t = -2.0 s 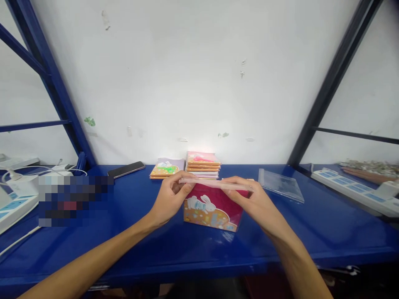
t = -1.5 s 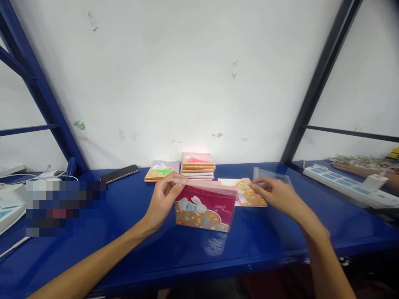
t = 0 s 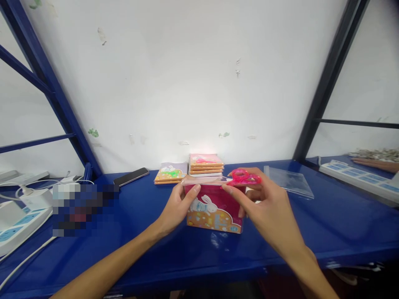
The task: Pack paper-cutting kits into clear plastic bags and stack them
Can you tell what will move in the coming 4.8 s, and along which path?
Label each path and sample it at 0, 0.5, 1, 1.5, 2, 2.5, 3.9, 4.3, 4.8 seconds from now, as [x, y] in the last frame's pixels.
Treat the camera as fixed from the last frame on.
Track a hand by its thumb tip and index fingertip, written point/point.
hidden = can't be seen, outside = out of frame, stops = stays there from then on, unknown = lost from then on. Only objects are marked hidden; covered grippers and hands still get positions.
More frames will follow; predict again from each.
pink scissors: [241, 179] [238, 179] [227, 186] [226, 188] [225, 189] [223, 191] [217, 219] [219, 218] [221, 219]
left hand: [202, 184]/[204, 181] [203, 186]/[205, 181] [205, 187]/[204, 181] [205, 187]/[205, 183] [204, 188]/[204, 186] [204, 187]/[205, 184] [203, 192]/[199, 185] [203, 191]/[198, 183] [203, 197]/[195, 197]
right hand: [228, 185]/[231, 177] [227, 186]/[232, 167] [218, 191]/[217, 174] [221, 188]/[220, 177] [223, 188]/[220, 177] [228, 186]/[221, 177] [237, 188]/[233, 183] [243, 190]/[240, 193] [252, 189]/[244, 196]

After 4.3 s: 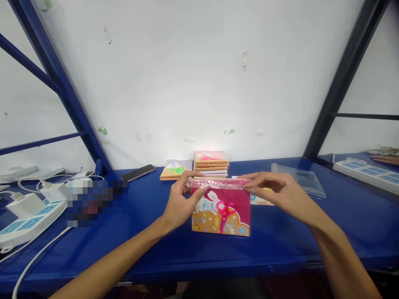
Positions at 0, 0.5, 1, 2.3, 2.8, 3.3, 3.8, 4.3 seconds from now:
dark red paper-cutting kit in clear bag: [221, 208] [223, 208] [223, 208] hidden [176, 167] stops
pink scissors: [224, 213] [225, 214] [226, 216] hidden [179, 165] stops
left hand: [207, 187]/[203, 179] [207, 193]/[200, 193] [203, 189]/[192, 196] unknown
right hand: [248, 186]/[245, 190] [258, 186]/[249, 192] [240, 186]/[263, 193] [285, 161]/[285, 164] [279, 164]/[276, 166] [240, 195]/[249, 206] [236, 201]/[246, 207] [235, 201]/[246, 207]

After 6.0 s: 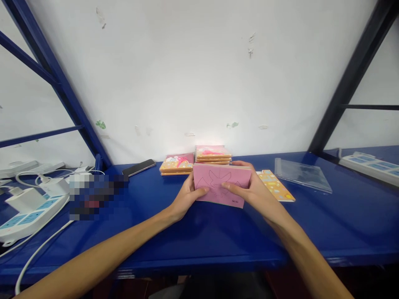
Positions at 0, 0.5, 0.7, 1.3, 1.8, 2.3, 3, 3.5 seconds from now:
pink-topped stack of paper sheets: [221, 184] [220, 183] [214, 178] [205, 171] [196, 168] [190, 165] [199, 175] [208, 183]
orange rabbit cover card: [272, 186] [272, 186] [265, 186] [267, 164] [241, 164] [210, 180] [214, 181] [220, 193]
left hand: [212, 188]/[207, 169] [212, 184]/[211, 176] [209, 180]/[208, 171] [200, 174]/[202, 167] [194, 170]/[194, 163] [194, 171]/[195, 163] [199, 176]/[200, 165] [201, 182]/[197, 168]
right hand: [224, 182]/[229, 164] [275, 176]/[285, 189] [272, 184]/[289, 198] [278, 162]/[297, 174] [258, 159]/[264, 174] [224, 177]/[225, 166] [226, 177]/[221, 173] [221, 199]/[217, 192]

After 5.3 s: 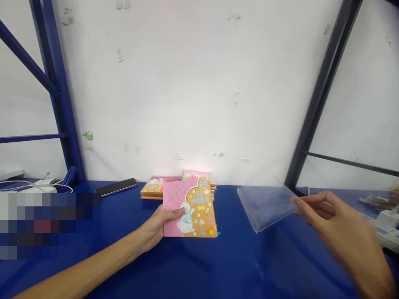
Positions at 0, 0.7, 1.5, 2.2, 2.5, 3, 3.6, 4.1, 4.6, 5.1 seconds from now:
pink-topped stack of paper sheets: [187, 208] [185, 204] [184, 201] [180, 197] [182, 199] [179, 196] [175, 195] [181, 198] [183, 202] [180, 199]
orange rabbit cover card: [198, 210] [195, 205] [194, 201] [191, 196] [193, 200] [189, 194] [186, 193] [191, 198] [194, 204] [190, 198]
clear plastic bag: [267, 203] [214, 197] [227, 193] [226, 202] [231, 195] [226, 203] [217, 217] [223, 206] [229, 199] [218, 212]
left hand: [187, 208]/[185, 194] [184, 204]/[185, 195] [181, 201]/[184, 196] [180, 197]/[179, 189] [183, 200]/[181, 190] [180, 196]/[173, 184] [178, 195]/[169, 182] [183, 199]/[180, 188] [184, 203]/[180, 187] [182, 199]/[180, 189]
right hand: [296, 198]/[300, 204] [241, 222]/[238, 231] [245, 218]/[243, 199] [246, 227]/[243, 220] [248, 223]/[246, 213] [244, 225]/[241, 223] [237, 236]/[233, 233] [242, 227]/[238, 224] [245, 224]/[241, 212] [238, 232]/[229, 225]

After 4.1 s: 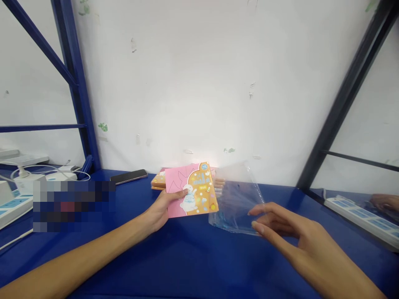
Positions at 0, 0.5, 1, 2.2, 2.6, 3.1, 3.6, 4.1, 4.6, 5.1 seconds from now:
pink-topped stack of paper sheets: [190, 190] [192, 194] [189, 191] [195, 203] [195, 200] [196, 200] [197, 199] [196, 191] [196, 204] [236, 174]
orange rabbit cover card: [200, 191] [203, 197] [199, 191] [205, 207] [205, 203] [206, 203] [206, 202] [208, 195] [197, 200] [224, 186]
clear plastic bag: [237, 199] [243, 193] [232, 205] [246, 204] [244, 207] [233, 206] [226, 204] [227, 193] [204, 200] [227, 192]
left hand: [192, 191]/[189, 180] [193, 195]/[189, 179] [191, 191]/[188, 181] [194, 200]/[197, 191] [194, 199]/[194, 185] [194, 197]/[194, 182] [195, 197]/[194, 182] [196, 196]/[191, 184] [193, 202]/[190, 197] [192, 196]/[189, 175]
right hand: [254, 223]/[249, 219] [257, 220]/[252, 208] [249, 227]/[239, 219] [252, 219]/[244, 200] [248, 222]/[243, 202] [238, 225]/[236, 204] [229, 226]/[226, 207] [252, 202]/[269, 170] [225, 210]/[213, 200] [243, 189]/[237, 182]

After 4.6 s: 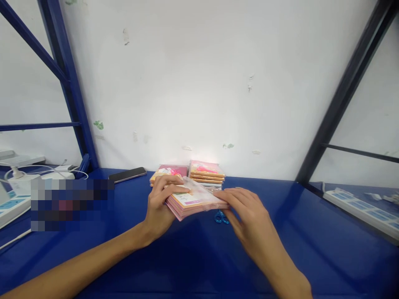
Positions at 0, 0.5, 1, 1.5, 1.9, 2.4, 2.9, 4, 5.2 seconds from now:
pink-topped stack of paper sheets: [195, 200] [235, 169] [218, 179] [216, 197] [208, 209] [207, 212] [207, 211] [213, 219] [212, 217]
orange rabbit cover card: [196, 196] [223, 181] [211, 191] [211, 208] [205, 219] [203, 221] [204, 221] [211, 228] [209, 228]
clear plastic bag: [203, 195] [226, 187] [217, 193] [216, 197] [208, 208] [207, 210] [208, 210] [213, 217] [212, 216]
blue scissors: [221, 218] [221, 218] hidden hidden hidden hidden hidden [242, 193] [222, 204]
left hand: [193, 198]/[189, 193] [191, 192]/[188, 171] [189, 188]/[189, 183] [189, 187]/[188, 174] [191, 188]/[188, 176] [188, 188]/[182, 185] [191, 189]/[192, 177] [196, 198]/[195, 178] [197, 199]/[195, 180]
right hand: [225, 205]/[213, 196] [243, 183]/[237, 176] [235, 187]/[228, 177] [230, 187]/[225, 183] [221, 192]/[215, 186] [233, 213]/[224, 206] [229, 224]/[228, 220] [260, 184]/[255, 189] [229, 194]/[223, 201]

